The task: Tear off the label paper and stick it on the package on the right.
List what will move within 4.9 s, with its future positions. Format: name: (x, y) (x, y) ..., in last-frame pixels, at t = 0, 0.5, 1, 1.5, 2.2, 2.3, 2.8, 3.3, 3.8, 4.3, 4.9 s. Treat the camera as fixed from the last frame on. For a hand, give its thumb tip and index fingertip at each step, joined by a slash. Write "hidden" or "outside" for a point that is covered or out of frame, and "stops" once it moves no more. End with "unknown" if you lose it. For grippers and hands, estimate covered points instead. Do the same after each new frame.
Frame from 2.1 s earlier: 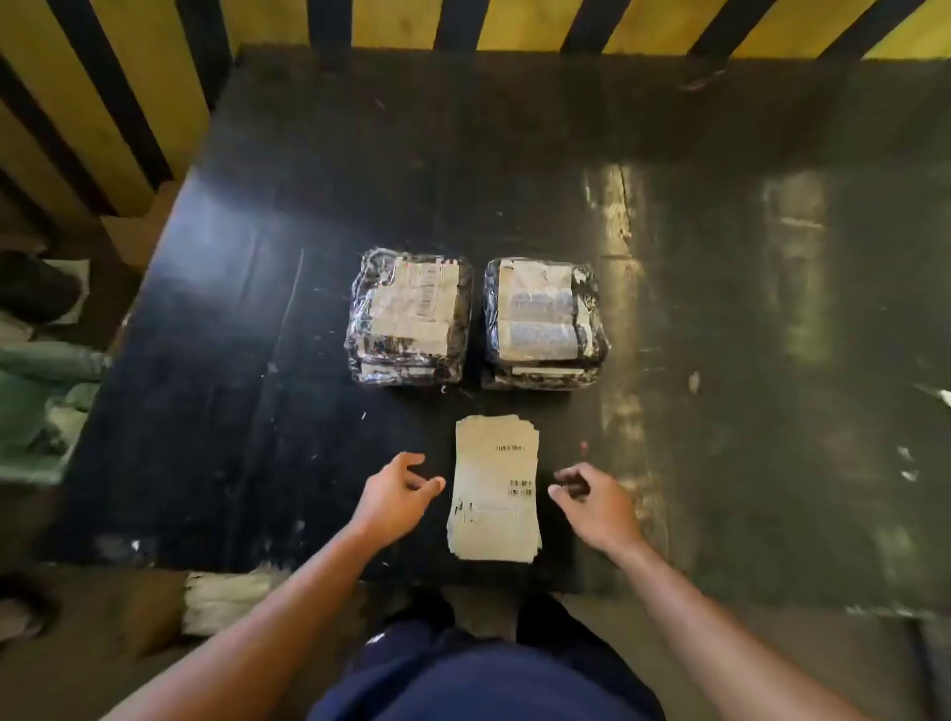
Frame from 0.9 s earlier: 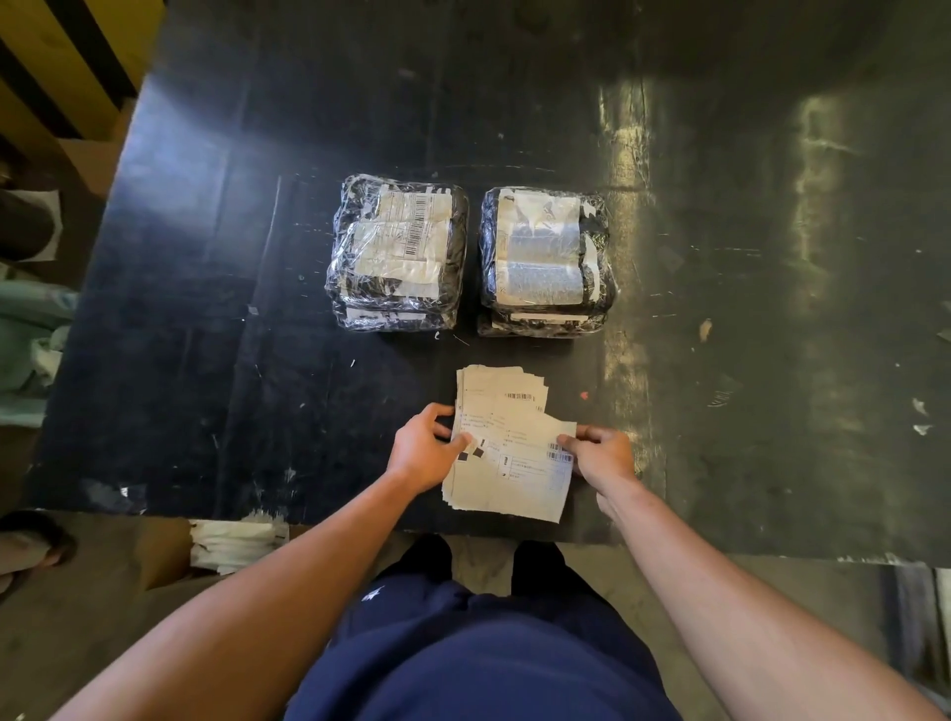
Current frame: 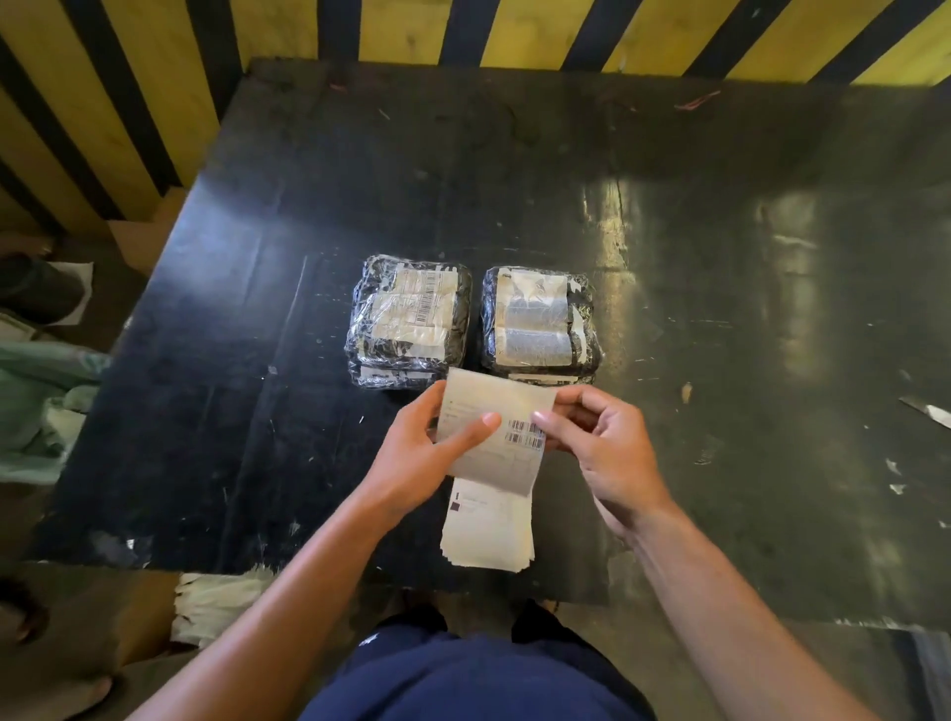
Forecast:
white printed shipping label: (493, 430) (477, 388) (475, 395) (514, 396) (551, 423) (550, 424) (547, 423) (494, 363) (448, 337) (391, 371) (517, 438)
white label backing paper: hidden hidden hidden hidden (564, 453) (563, 453) (560, 453) (539, 376) (572, 368) (670, 408) (610, 462)
left hand: (495, 411)/(483, 388) (473, 344)/(481, 342) (468, 348)/(483, 350) (496, 356)/(460, 311) (521, 366)/(522, 360) (516, 364)/(521, 361) (510, 363)/(515, 369) (448, 350)/(461, 366) (365, 336)/(384, 329) (321, 349)/(336, 349) (463, 410)/(477, 412)
right hand: (535, 417)/(536, 403) (580, 327)/(555, 335) (570, 336)/(558, 344) (562, 340)/(560, 364) (532, 355)/(531, 364) (530, 358)/(529, 367) (528, 365)/(527, 378) (569, 358)/(574, 371) (641, 376)/(637, 372) (709, 409)/(704, 424) (632, 478)/(637, 475)

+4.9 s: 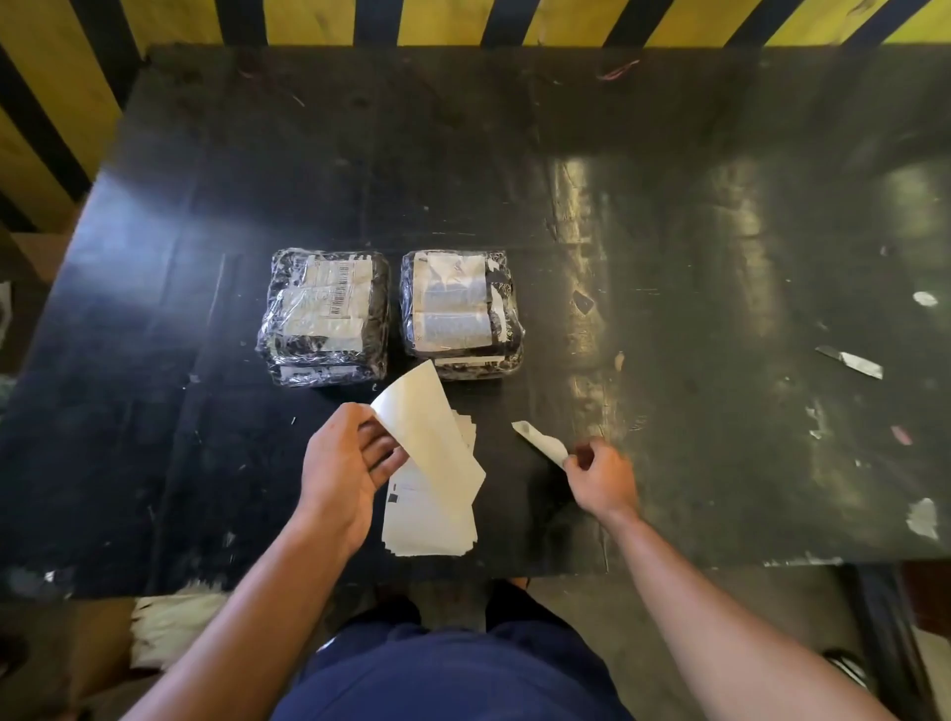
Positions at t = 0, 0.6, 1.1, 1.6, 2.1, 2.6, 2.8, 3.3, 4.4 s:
white printed shipping label: (431, 433) (444, 397) (440, 382) (450, 367) (454, 338) (456, 299) stops
left hand: (373, 409)/(387, 410) (383, 391)/(406, 393) (345, 368)/(378, 374) (403, 372)/(403, 373) (415, 329)/(408, 331) (422, 288)/(415, 293) (424, 287)/(418, 293) (426, 290)/(419, 294) (453, 336)/(438, 285)
right hand: (568, 459)/(574, 456) (445, 443)/(467, 429) (476, 387)/(480, 394) (497, 362)/(503, 366) (494, 335)/(502, 342) (485, 291)/(491, 295) (482, 288)/(489, 295) (482, 294)/(489, 301) (478, 275)/(484, 238)

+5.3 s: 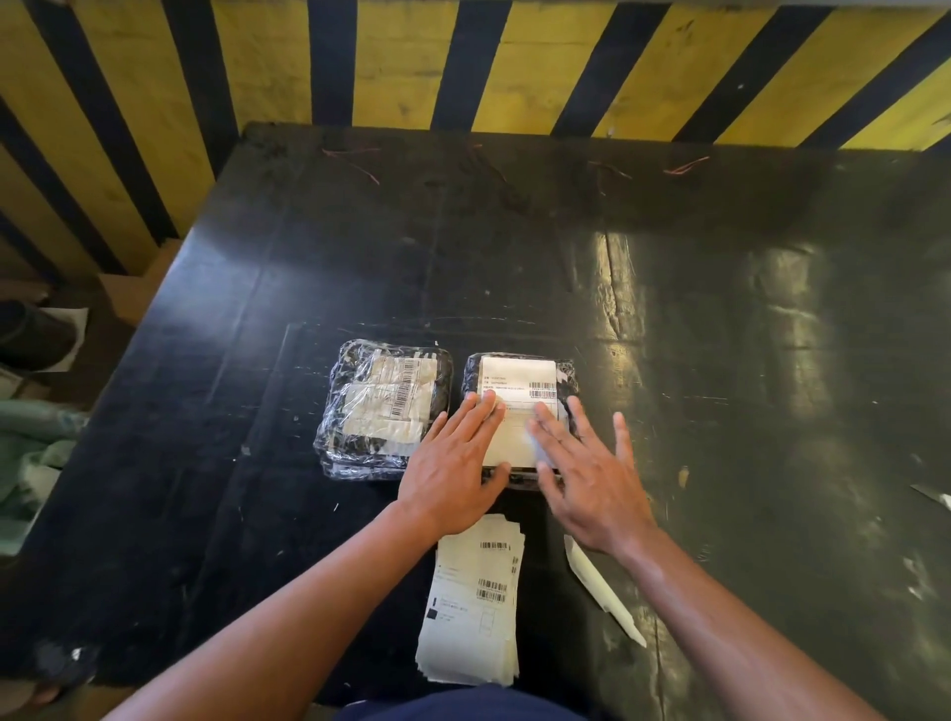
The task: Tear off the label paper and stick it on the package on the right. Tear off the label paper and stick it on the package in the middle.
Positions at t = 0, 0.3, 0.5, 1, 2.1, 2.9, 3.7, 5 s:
white printed shipping label: (519, 409) (519, 409) (519, 409) (519, 409) (519, 409) (519, 409) (517, 403) (759, 472)
black plastic-wrapped package: (522, 412) (522, 412) (522, 412) (522, 412) (522, 412) (522, 412) (525, 410) (764, 473)
left hand: (510, 459)/(499, 397) (515, 468)/(499, 395) (511, 472)/(499, 392) (523, 541)/(515, 458) (508, 449)/(509, 387) (533, 411)/(527, 356) (492, 421)/(455, 392) (722, 500)/(680, 459)
right hand: (539, 459)/(532, 413) (514, 491)/(512, 429) (545, 522)/(548, 449) (551, 510)/(556, 432) (547, 513)/(555, 429) (548, 514)/(557, 430) (561, 414)/(565, 436) (794, 504)/(782, 502)

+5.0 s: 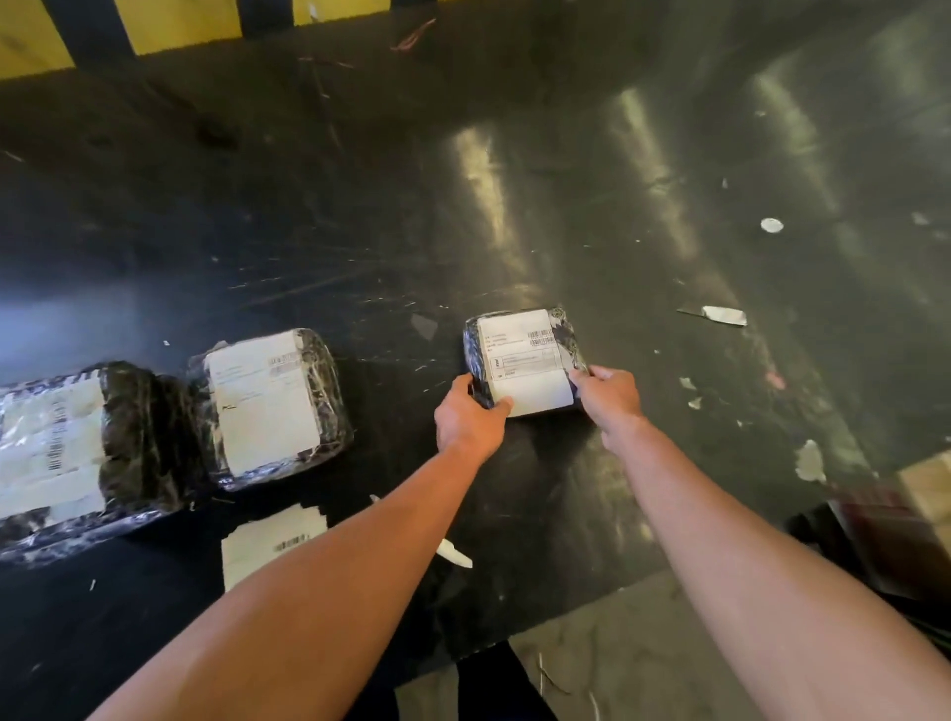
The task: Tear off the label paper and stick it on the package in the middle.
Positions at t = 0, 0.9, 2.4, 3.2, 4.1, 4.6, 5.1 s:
white printed shipping label: (525, 361) (512, 389) stops
white printed shipping label: (273, 547) (273, 547) (79, 680) (34, 716) (11, 673) (105, 713) (81, 606)
black plastic-wrapped package: (525, 361) (512, 390) stops
left hand: (508, 399)/(468, 372) (219, 614)/(210, 609) (26, 641)/(58, 603) outside/(23, 620) (3, 712)/(12, 653) (22, 714)/(65, 670) (0, 633)/outside
right hand: (574, 376)/(567, 377) (334, 566)/(352, 555) (114, 635)/(119, 634) (59, 640)/(75, 657) (19, 695)/(51, 686) (51, 679)/(88, 663) (207, 562)/(199, 581)

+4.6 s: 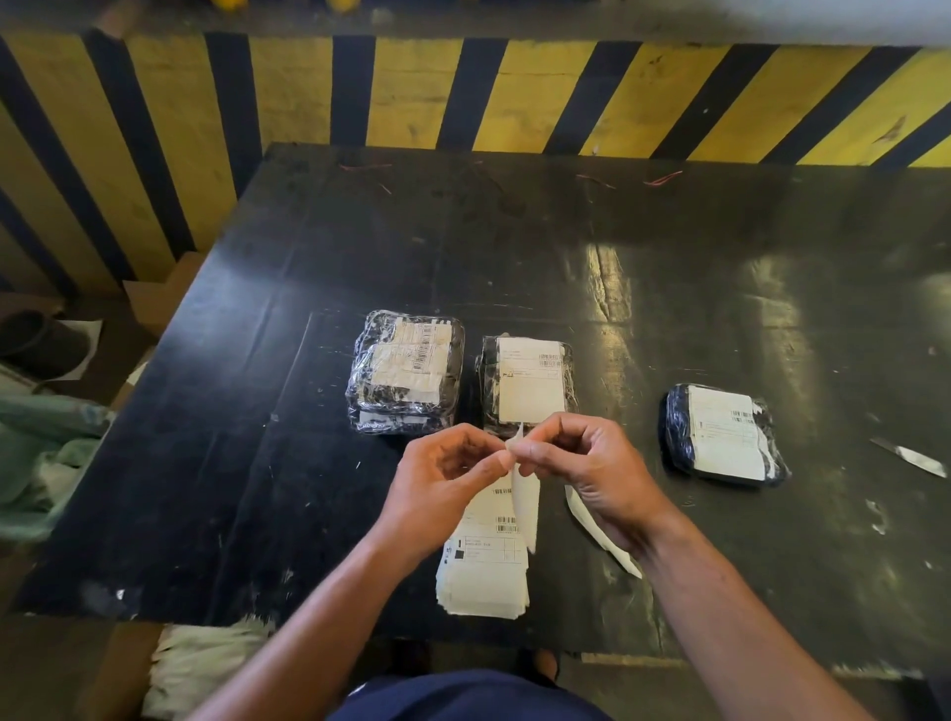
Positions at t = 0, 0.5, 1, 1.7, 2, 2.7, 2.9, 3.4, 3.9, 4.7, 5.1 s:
white printed shipping label: (523, 483) (476, 434) (442, 412) (459, 457) (490, 475) (516, 468) (507, 469) (540, 441) (537, 385) (532, 372) (534, 372)
white label backing paper: hidden (525, 448) (554, 431) (600, 448) (607, 514) (612, 496) stops
left hand: (512, 453)/(510, 450) (433, 431)/(438, 434) (375, 414)/(381, 410) (420, 444)/(429, 442) (461, 462)/(468, 463) (482, 455)/(492, 456) (483, 450)/(494, 453) (502, 448)/(499, 450) (507, 384)/(501, 389) (502, 373)/(497, 380) (513, 390)/(499, 374)
right hand: (516, 446)/(519, 452) (557, 438)/(557, 444) (621, 436)/(616, 431) (618, 469)/(627, 473) (613, 512)/(620, 515) (523, 500)/(545, 498) (532, 490)/(542, 497) (574, 456)/(575, 459) (562, 391)/(568, 399) (553, 382)/(558, 387) (557, 383)/(576, 381)

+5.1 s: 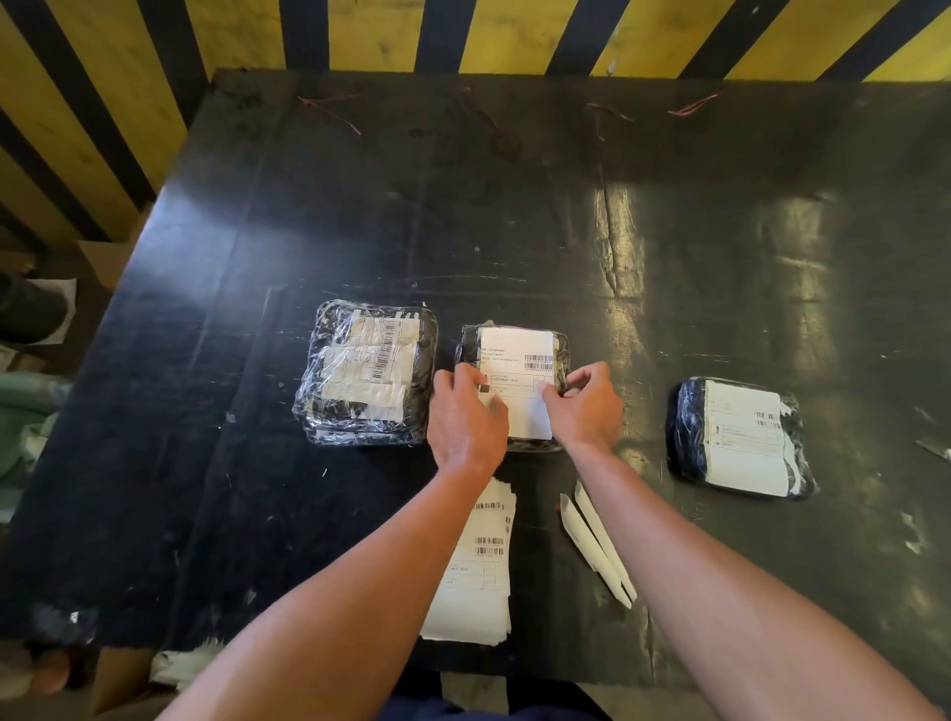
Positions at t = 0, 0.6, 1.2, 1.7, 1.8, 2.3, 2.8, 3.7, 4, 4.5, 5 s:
left hand: (494, 396)/(478, 378) (493, 430)/(491, 378) (497, 429)/(495, 375) (497, 431)/(495, 375) (496, 429)/(494, 373) (503, 440)/(499, 380) (497, 491)/(491, 421) (499, 418)/(492, 360) (533, 396)/(531, 343) (515, 380)/(496, 321) (482, 395)/(463, 387)
right hand: (548, 385)/(570, 384) (507, 371)/(514, 330) (544, 404)/(542, 358) (560, 451)/(557, 399) (567, 445)/(570, 391) (547, 480)/(556, 409) (523, 477)/(537, 401) (533, 477)/(540, 397) (527, 475)/(537, 399) (526, 462)/(539, 391) (554, 392)/(570, 401)

